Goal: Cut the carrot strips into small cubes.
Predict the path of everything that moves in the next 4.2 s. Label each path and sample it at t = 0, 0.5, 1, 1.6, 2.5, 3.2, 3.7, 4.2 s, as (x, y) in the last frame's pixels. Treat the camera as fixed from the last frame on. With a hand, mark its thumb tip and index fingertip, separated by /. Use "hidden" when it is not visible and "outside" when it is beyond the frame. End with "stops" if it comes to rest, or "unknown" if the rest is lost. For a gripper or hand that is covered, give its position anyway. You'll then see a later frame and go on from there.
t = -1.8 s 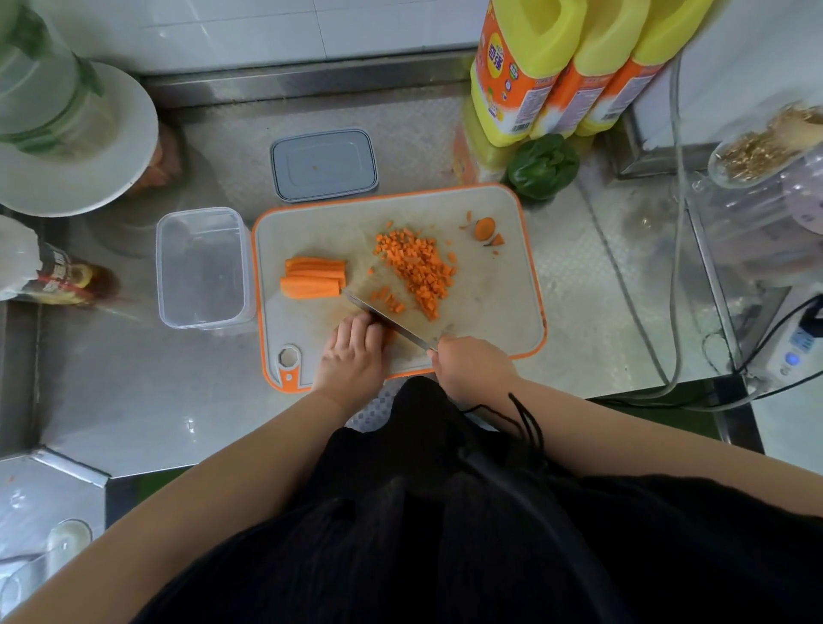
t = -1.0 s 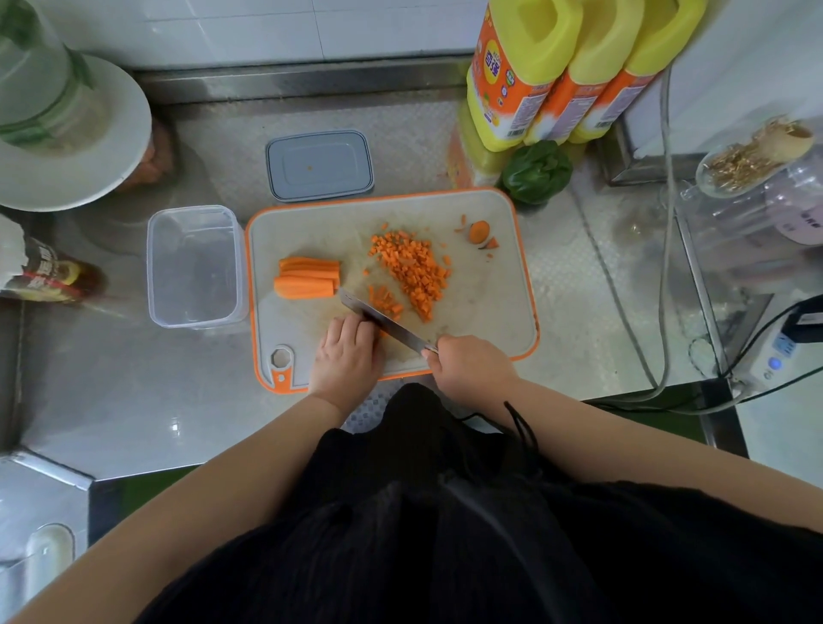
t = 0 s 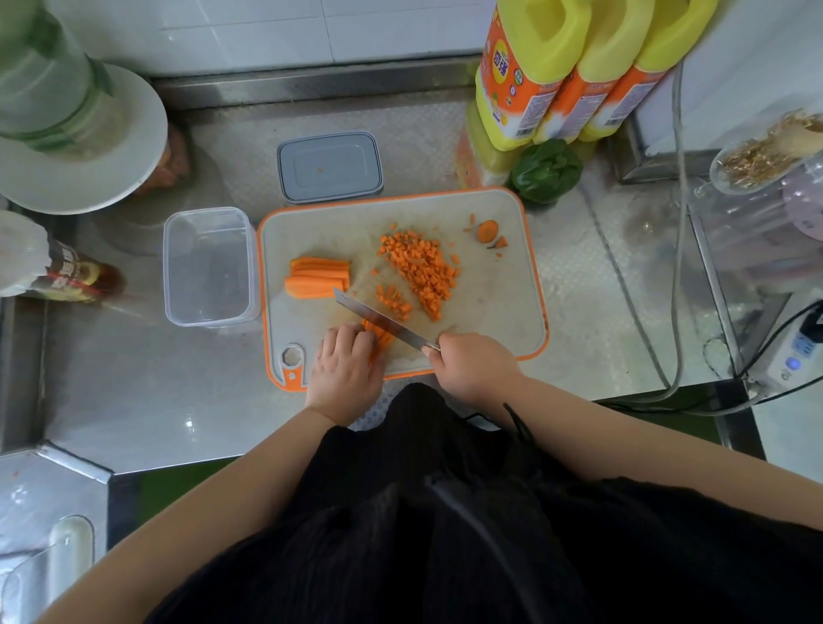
steel kitchen knife: (391, 327) (383, 324) (384, 329) (372, 320) (368, 329) (376, 331) (366, 324) (367, 331)
bunch of thin carrot strips: (378, 335) (381, 341) (377, 342) (379, 343) (377, 342) (377, 348) stops
right hand: (427, 343)/(450, 361) (415, 341)/(433, 354) (416, 344)/(434, 350) (403, 340)/(420, 353) (403, 350)/(416, 362) (407, 349)/(428, 358) (398, 345)/(417, 357) (400, 351)/(424, 361)

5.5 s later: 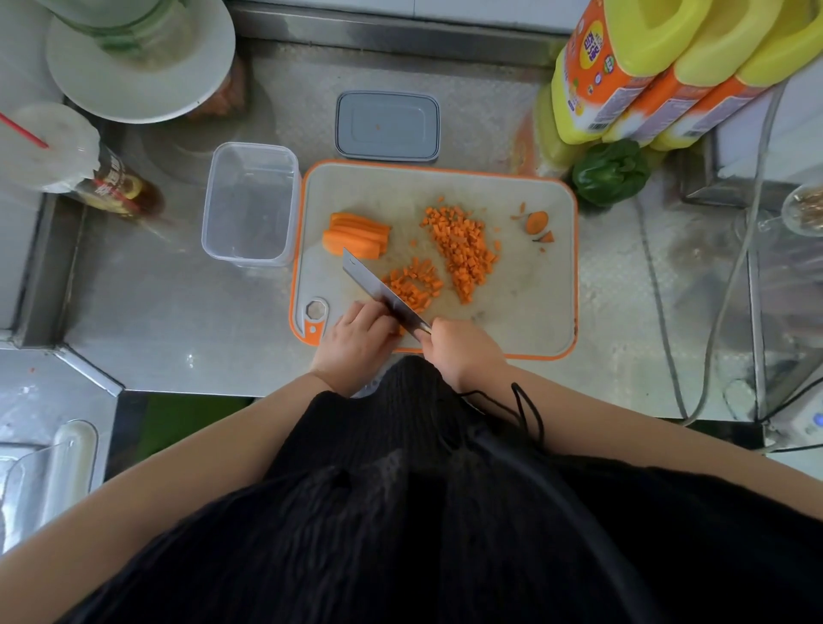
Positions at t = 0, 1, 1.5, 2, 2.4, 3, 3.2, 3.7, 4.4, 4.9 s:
steel kitchen knife: (391, 300) (387, 299) (380, 292) (384, 299) (376, 304) (381, 299) (378, 303) (368, 300) (401, 272) (439, 251)
bunch of thin carrot strips: (396, 328) (392, 331) (394, 329) (389, 331) (387, 332) (379, 322) (382, 330) (382, 331) hidden hidden
left hand: (395, 330)/(388, 326) (389, 331)/(387, 326) (392, 327)/(388, 324) (384, 333)/(384, 329) (387, 327)/(384, 324) (376, 333)/(376, 330) (374, 332)/(375, 327) (375, 330)/(376, 325) (375, 327)/(403, 292) (390, 344)/(418, 296)
right hand: (419, 326)/(436, 337) (415, 326)/(434, 335) (406, 321)/(424, 330) (411, 326)/(431, 335) (407, 333)/(418, 340) (407, 324)/(425, 333) (402, 329)/(421, 341) (396, 328)/(412, 336) (417, 305)/(433, 332) (447, 287)/(456, 322)

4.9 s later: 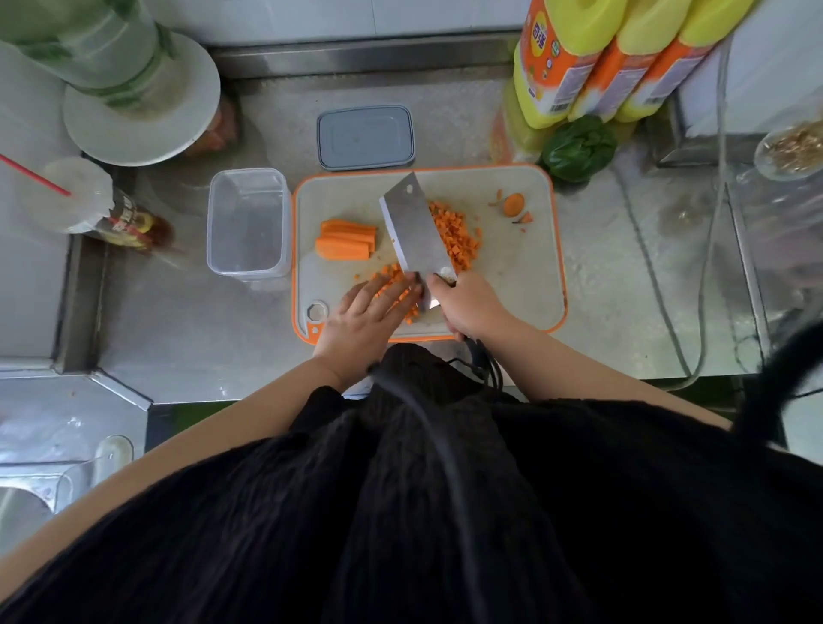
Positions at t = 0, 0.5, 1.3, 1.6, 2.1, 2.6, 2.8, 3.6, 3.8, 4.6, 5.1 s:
steel kitchen knife: (418, 239) (420, 257) (383, 311) (401, 287) (442, 261) (442, 255) (441, 240) (473, 265) (485, 265) (514, 240) (467, 228)
stack of carrot slabs: (346, 241) (346, 241) (346, 241) (346, 241) (355, 241) (354, 246) (360, 256) (372, 248) (372, 248) (372, 248) (373, 255)
left hand: (388, 335)/(407, 286) (373, 303)/(387, 259) (311, 241)/(323, 251) (311, 224)/(320, 222) (355, 254)/(350, 213) (353, 260)/(343, 237) (365, 271)/(348, 248) (485, 269)/(492, 239) (465, 251)/(469, 224) (436, 204)/(440, 210) (377, 270)/(338, 230)
right hand: (430, 272)/(442, 304) (436, 284)/(458, 309) (415, 317)/(446, 327) (433, 302)/(459, 318) (468, 284)/(486, 306) (466, 276)/(486, 298) (463, 265)/(484, 285) (475, 306)/(505, 280) (495, 306)/(523, 286) (535, 280)/(558, 281) (489, 263)/(513, 266)

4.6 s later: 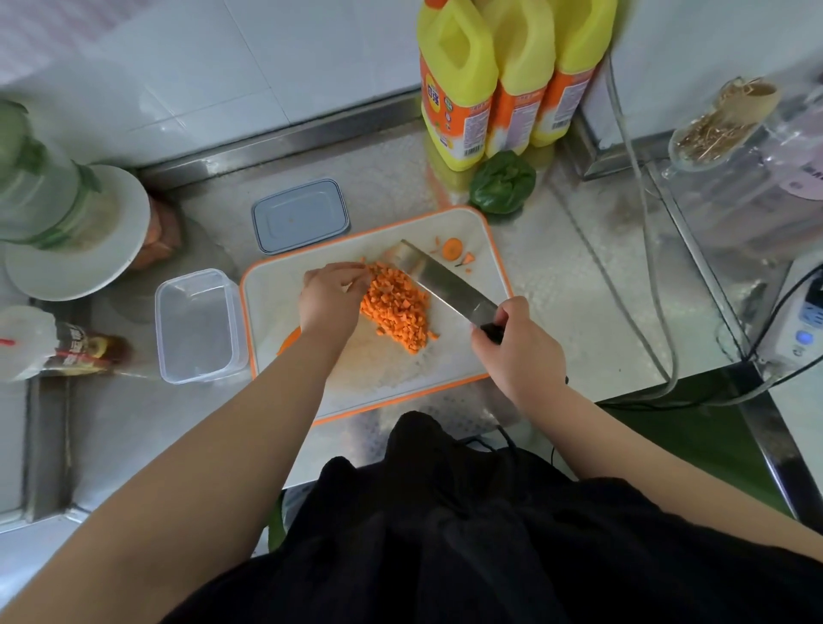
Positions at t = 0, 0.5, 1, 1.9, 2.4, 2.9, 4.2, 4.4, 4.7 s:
steel kitchen knife: (451, 289) (402, 289) (389, 302) (390, 304) (386, 305) stops
stack of carrot slabs: (291, 341) (311, 339) (323, 348) (345, 355) (336, 360) (334, 361) (343, 361) stops
left hand: (369, 270)/(377, 274) (331, 343)/(286, 312) (342, 357)/(314, 338) (347, 387)/(331, 344) (334, 359)/(322, 335) (326, 356)/(318, 333) (339, 349)/(337, 334) (331, 346)/(329, 326) (348, 359)/(335, 336)
right hand: (481, 323)/(503, 321) (430, 319)/(456, 315) (420, 328)/(445, 323) (421, 331)/(446, 327) (418, 333)/(442, 326) stops

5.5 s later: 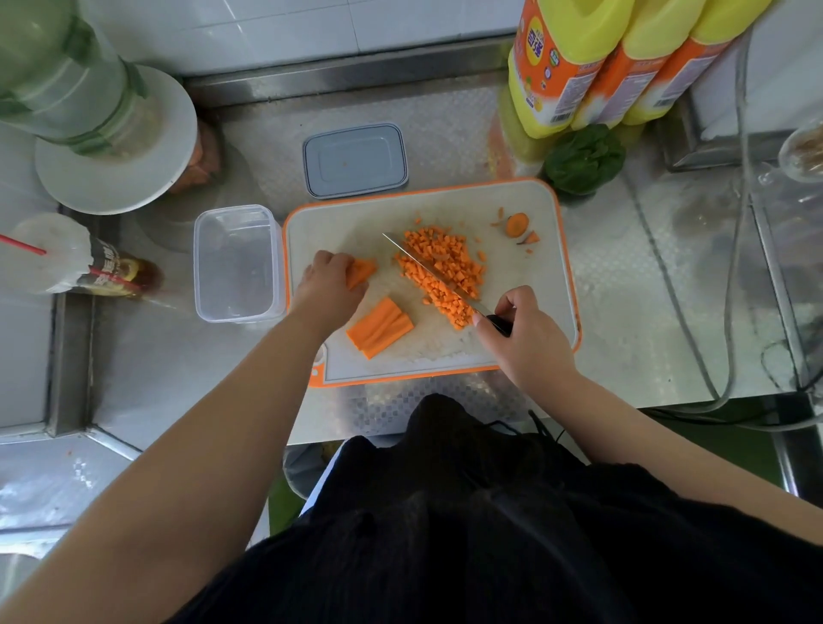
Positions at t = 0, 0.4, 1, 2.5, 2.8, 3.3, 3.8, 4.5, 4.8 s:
steel kitchen knife: (446, 282) (440, 281) (423, 286) (399, 326) (398, 320) (400, 329) (390, 320) (389, 328) (390, 315)
stack of carrot slabs: (379, 327) (389, 322) (395, 340) stops
left hand: (364, 281)/(350, 265) (397, 338)/(363, 306) (390, 341)/(399, 317) (394, 341)/(394, 338) (386, 345)/(389, 339) (389, 341)/(391, 339) (378, 347)/(387, 341) (386, 342)/(390, 338) (385, 341)/(387, 340)
right hand: (476, 315)/(501, 311) (471, 314)/(494, 311) (460, 319)/(478, 312) (432, 347)/(450, 362) (431, 337)/(454, 354) (445, 352)/(452, 363) (423, 340)/(447, 355) (438, 354)/(439, 363) (420, 342)/(442, 357)

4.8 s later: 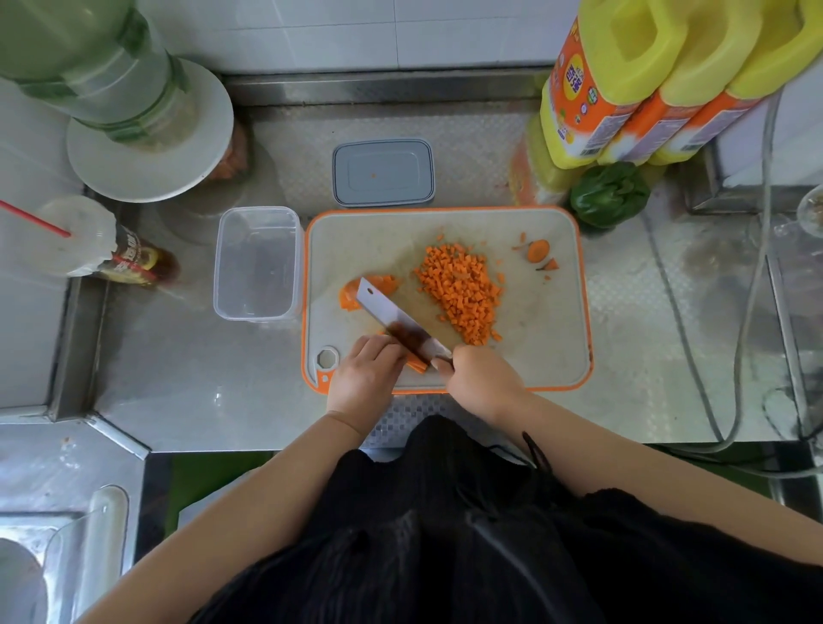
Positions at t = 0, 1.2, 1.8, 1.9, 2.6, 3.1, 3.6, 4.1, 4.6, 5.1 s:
steel kitchen knife: (408, 329) (400, 345) (409, 330) (408, 329) (423, 368) (448, 365) (459, 293) (451, 304) (446, 340) (442, 331)
stack of carrot slabs: (410, 358) (407, 347) (404, 357) (410, 362) (424, 355) (414, 350) (419, 350) (415, 337) stops
left hand: (399, 354)/(401, 353) (390, 352)/(391, 350) (391, 363)/(393, 351) (395, 365)/(404, 347) (405, 334)/(405, 344) (384, 290)/(406, 279) (408, 365)/(410, 329) (427, 345)/(396, 328) (416, 357)/(406, 351) (417, 354)/(411, 350)
right hand: (435, 359)/(456, 376) (440, 376)/(445, 384) (438, 359)/(460, 377) (439, 358)/(462, 381) (432, 382)/(450, 366) (444, 364)/(461, 361) (494, 327)/(499, 337) (485, 333)/(495, 344) (484, 369)/(494, 379) (473, 362)/(483, 377)

